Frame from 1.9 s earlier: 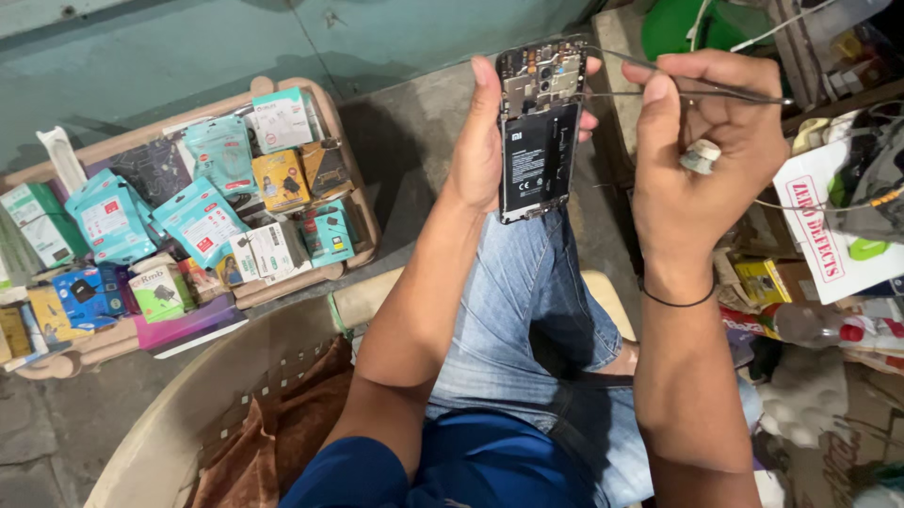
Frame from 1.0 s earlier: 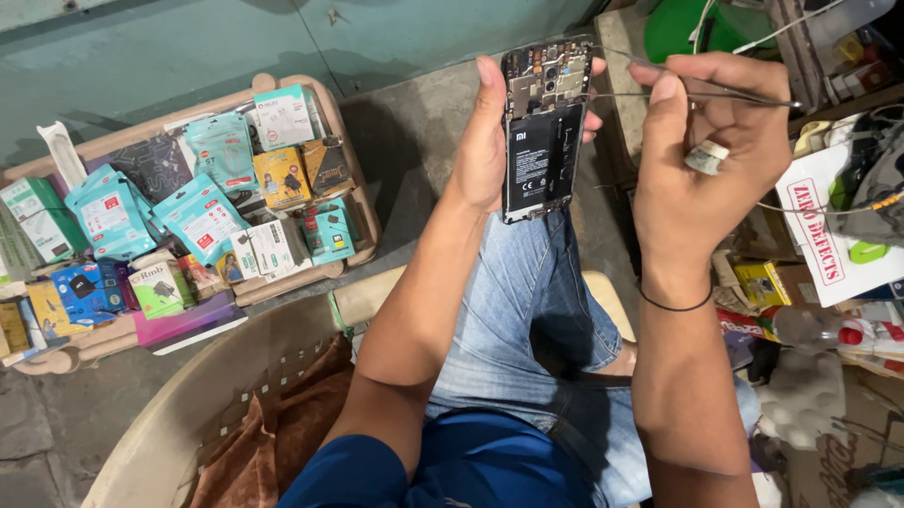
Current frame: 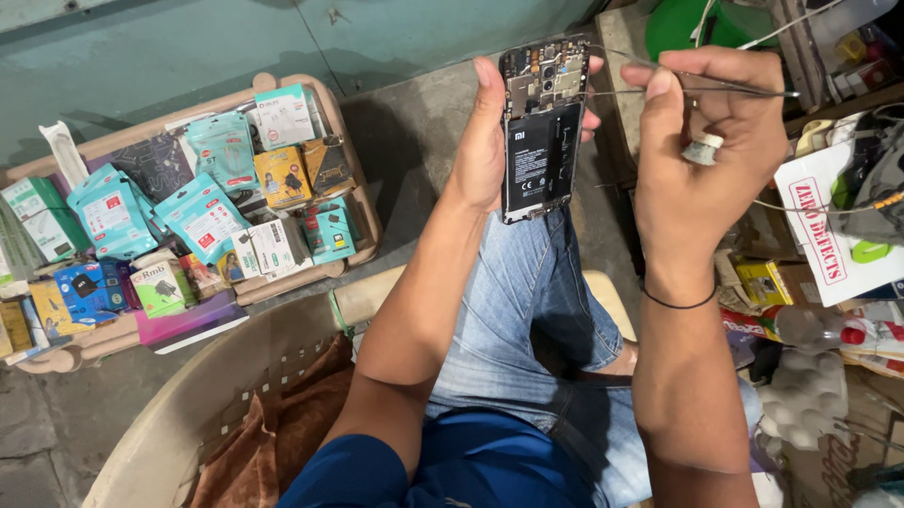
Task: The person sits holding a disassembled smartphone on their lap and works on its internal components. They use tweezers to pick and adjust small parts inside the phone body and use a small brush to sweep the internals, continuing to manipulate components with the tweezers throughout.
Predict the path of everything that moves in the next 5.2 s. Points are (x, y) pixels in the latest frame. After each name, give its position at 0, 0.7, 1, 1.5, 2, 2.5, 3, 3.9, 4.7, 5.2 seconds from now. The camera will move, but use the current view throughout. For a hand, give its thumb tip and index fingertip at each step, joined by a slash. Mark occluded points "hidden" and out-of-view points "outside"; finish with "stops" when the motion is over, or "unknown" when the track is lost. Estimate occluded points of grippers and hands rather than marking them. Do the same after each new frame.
opened smartphone with exposed battery: (542, 130) (543, 130) (536, 126) (548, 135) (551, 150) (556, 156) stops
metal tweezers: (692, 82) (690, 81) (710, 88) (643, 143) (692, 84) (732, 54) (719, 50) (668, 53) (664, 50) (661, 51)
small white toothbrush: (702, 150) (697, 149) (732, 164) (678, 203) (749, 122) (782, 86) (781, 79) (790, 46) (784, 41) (783, 40)
left hand: (473, 61)/(580, 66) (473, 62)/(580, 64) (449, 48)/(576, 51) (486, 22)/(609, 68) (511, 32)/(623, 99) (531, 41)/(627, 118) (533, 44)/(630, 121) (537, 50)/(629, 129) stops
right hand: (664, 76)/(684, 74) (660, 79)/(678, 73) (697, 70)/(717, 72) (616, 134)/(633, 119) (681, 81)/(683, 75) (698, 61)/(698, 60) (694, 60)/(695, 54) (682, 51)/(677, 37) (677, 43)/(666, 38) (674, 44)/(664, 42)

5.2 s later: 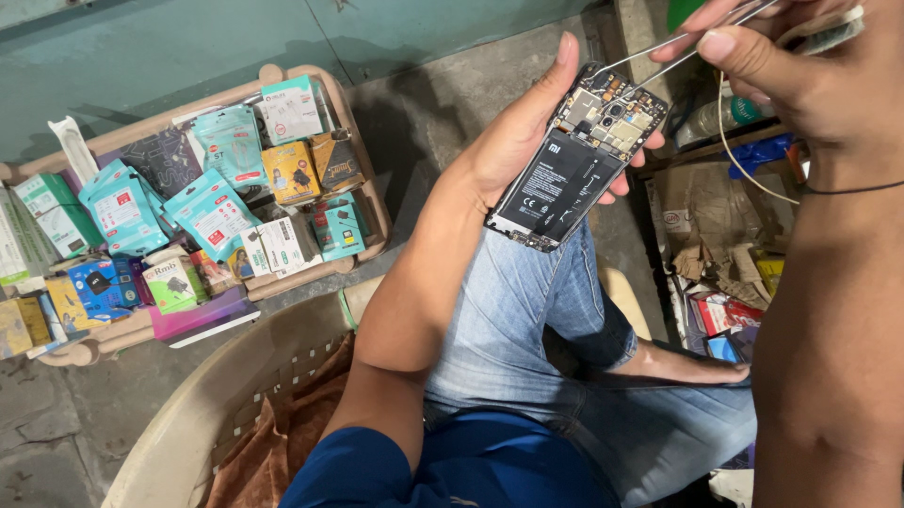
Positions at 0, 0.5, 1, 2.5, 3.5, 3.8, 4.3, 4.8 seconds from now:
metal tweezers: (689, 42) (691, 42) (688, 43) (731, 46) (728, 48) (729, 45) (725, 46) (714, 46)
small white toothbrush: (828, 31) (827, 34) (826, 31) (857, 52) (857, 49) (855, 48) (856, 42) (856, 31)
right hand: (704, 35)/(693, 32) (706, 36)/(700, 26) (705, 34)/(694, 26) (747, 43)/(738, 34) (738, 45)/(731, 32) (734, 42)/(727, 31) stops

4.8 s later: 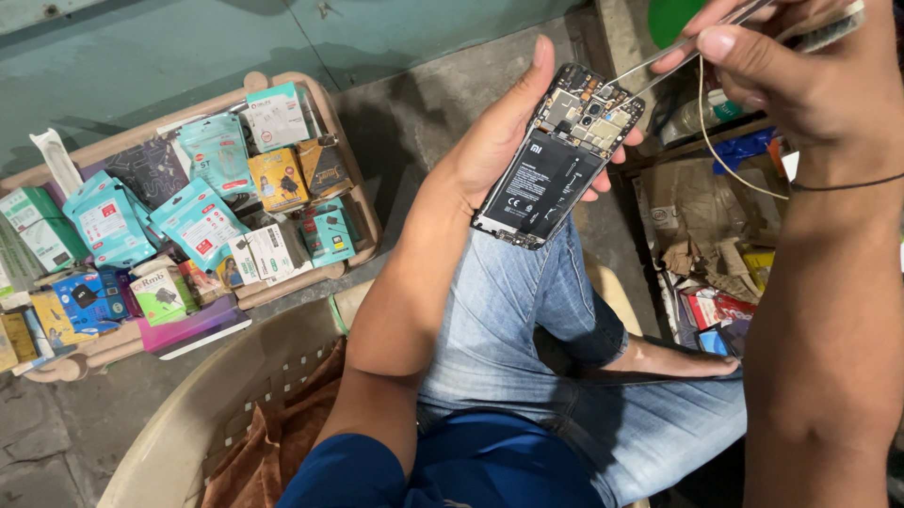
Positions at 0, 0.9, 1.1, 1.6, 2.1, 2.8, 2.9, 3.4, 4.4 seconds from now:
opened smartphone with exposed battery: (557, 155) (558, 155) (558, 155) (529, 151) (400, 197) (391, 201) (391, 201) (392, 201) (399, 199)
metal tweezers: (692, 45) (662, 39) (661, 36) (649, 33) (523, 87) (509, 83) (511, 80) (512, 80) (516, 70)
small white toothbrush: (826, 28) (811, 8) (808, 7) (784, 3) (577, 88) (563, 79) (565, 75) (566, 74) (575, 52)
left hand: (531, 45)/(628, 117) (532, 40)/(631, 120) (529, 40)/(628, 120) (529, 9)/(605, 114) (409, 66)/(476, 175) (396, 74)/(465, 180) (398, 72)/(465, 180) (400, 72)/(468, 184) (413, 70)/(474, 183)
right hand: (707, 38)/(701, 31) (691, 18)/(678, 25) (677, 15)/(668, 18) (677, 10)/(667, 10) (517, 88)/(512, 83) (504, 91)/(498, 84) (505, 88)/(502, 82) (503, 87)/(499, 81) (507, 79)/(499, 76)

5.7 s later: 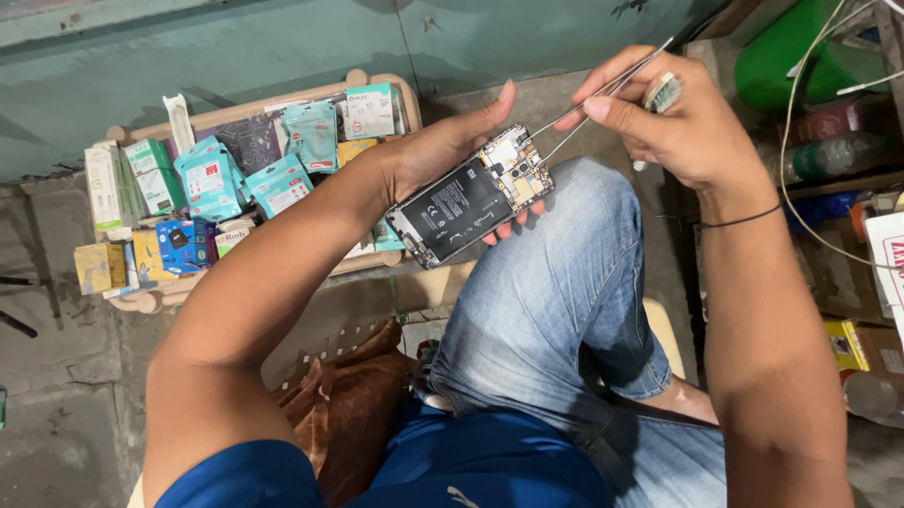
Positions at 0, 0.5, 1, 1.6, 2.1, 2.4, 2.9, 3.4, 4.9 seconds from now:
opened smartphone with exposed battery: (469, 196) (462, 198) (457, 202) (520, 154) (564, 186) (578, 190) (583, 197) (579, 196) (575, 194)
metal tweezers: (600, 97) (594, 99) (587, 101) (735, 37) (632, 77) (637, 63) (661, 74) (651, 67) (654, 61)
small white toothbrush: (660, 96) (652, 97) (645, 99) (749, 78) (746, 71) (609, 125) (604, 117) (625, 120) (611, 95)
left hand: (505, 84)/(538, 193) (497, 86)/(532, 195) (493, 90)/(529, 198) (473, 49)/(582, 83) (512, 91)/(618, 120) (521, 113)/(615, 138) (542, 119)/(627, 143) (535, 116)/(621, 147) (536, 111)/(618, 143)
right hand: (590, 105)/(585, 97) (583, 106)/(576, 98) (576, 109)/(571, 102) (700, 41)/(696, 53) (689, 82)/(738, 20) (614, 134)/(606, 106) (617, 134)/(588, 114) (638, 129)/(621, 109) (633, 104)/(611, 82)

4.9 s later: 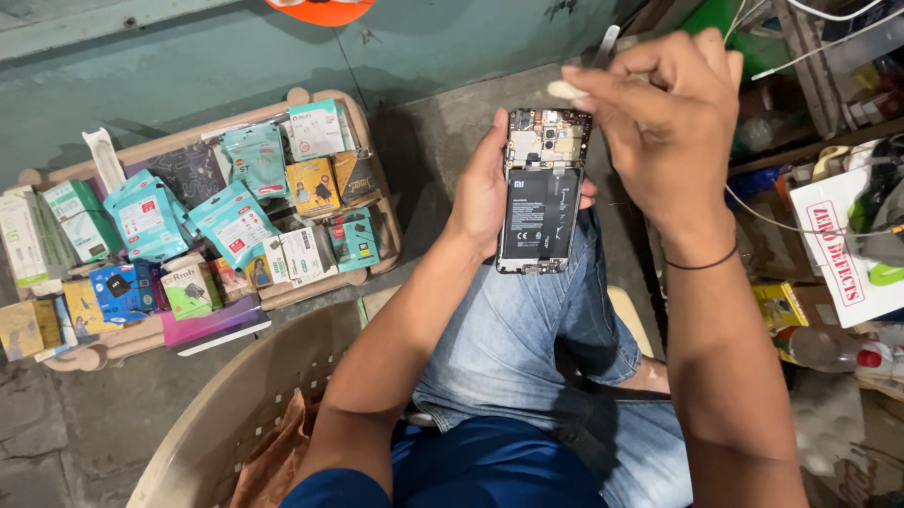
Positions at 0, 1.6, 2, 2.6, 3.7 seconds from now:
opened smartphone with exposed battery: (542, 190) (480, 223) (477, 219) (532, 199) (552, 193)
metal tweezers: (602, 59) (507, 118) (496, 120) (571, 76) (586, 72)
small white toothbrush: (572, 92) (892, 72) outside (738, 180) (678, 175)
translucent squeeze bottle with needle tip: (862, 49) (862, 49) (884, 44) (704, 137) (683, 126)
left hand: (497, 114)/(577, 139) (424, 149)/(504, 149) (417, 147)/(498, 149) (472, 128)/(561, 129) (496, 118)/(586, 124)
right hand: (592, 99)/(572, 79) (862, 21)/outside (871, 12)/outside (675, 157)/(723, 110) (709, 152)/(677, 97)

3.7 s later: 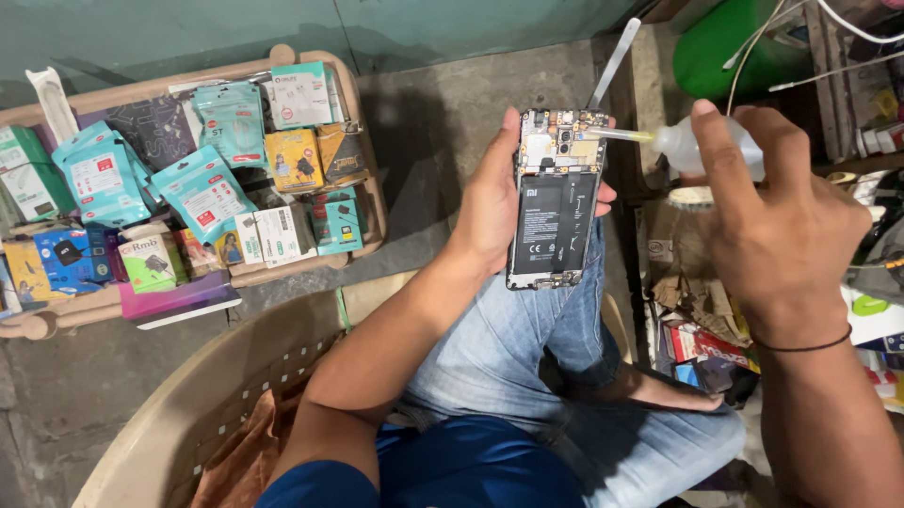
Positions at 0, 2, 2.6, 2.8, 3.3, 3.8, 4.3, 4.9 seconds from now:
opened smartphone with exposed battery: (557, 199) (501, 231) (534, 192) (538, 188) (547, 187) stops
metal tweezers: (610, 71) (547, 114) (587, 60) (589, 58) (597, 59) stops
small white toothbrush: (695, 198) hidden (580, 123) (582, 142) (590, 140) (543, 156) (570, 132) (585, 130)
translucent squeeze bottle with needle tip: (709, 147) outside stops
left hand: (506, 112)/(601, 127) (445, 141)/(541, 153) (488, 105)/(570, 124) (493, 102)/(576, 121) (505, 101)/(586, 125) stops

